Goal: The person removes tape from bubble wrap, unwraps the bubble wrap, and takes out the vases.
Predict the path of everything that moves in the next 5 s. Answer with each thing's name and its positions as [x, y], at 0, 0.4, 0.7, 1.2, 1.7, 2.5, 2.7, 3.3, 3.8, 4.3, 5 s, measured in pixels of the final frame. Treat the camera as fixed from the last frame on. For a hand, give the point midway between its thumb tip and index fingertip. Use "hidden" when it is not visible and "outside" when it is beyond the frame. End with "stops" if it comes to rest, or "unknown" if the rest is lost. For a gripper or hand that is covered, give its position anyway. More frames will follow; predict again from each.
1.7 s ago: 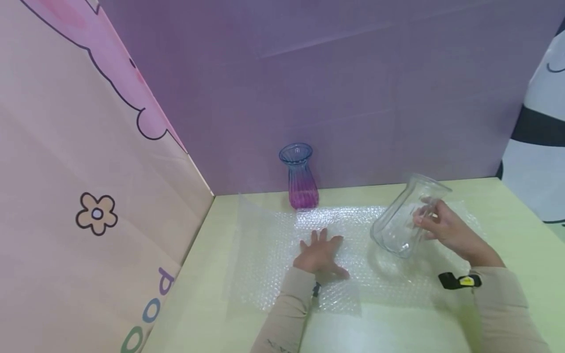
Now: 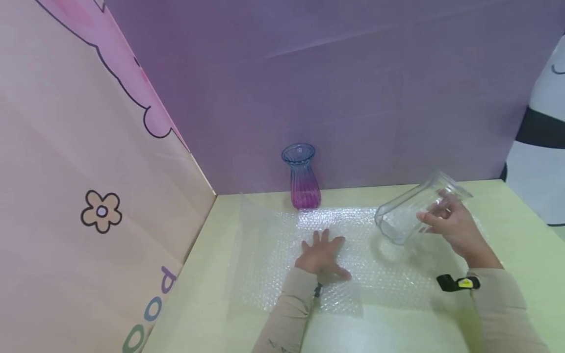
clear glass vase: [418, 209] [419, 207] [418, 206] [416, 205] [416, 205] [403, 189] [400, 185] [389, 177] [383, 175] [381, 176] [377, 183]
right hand: [428, 201] [432, 199] [431, 198] [420, 205] [420, 202] [402, 195] [398, 189] [388, 177] [383, 173] [382, 175] [382, 182]

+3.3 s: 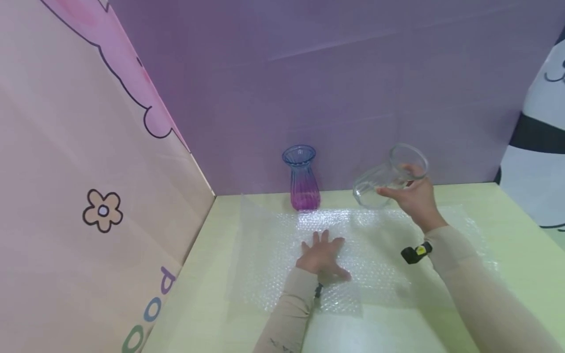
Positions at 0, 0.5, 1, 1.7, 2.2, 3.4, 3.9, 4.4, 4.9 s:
clear glass vase: [388, 178] [382, 177] [380, 178] [377, 184] [375, 186] [373, 185] [370, 184] stops
right hand: [388, 178] [382, 175] [382, 176] [382, 183] [381, 185] [374, 187] [372, 185] [373, 180] [374, 178]

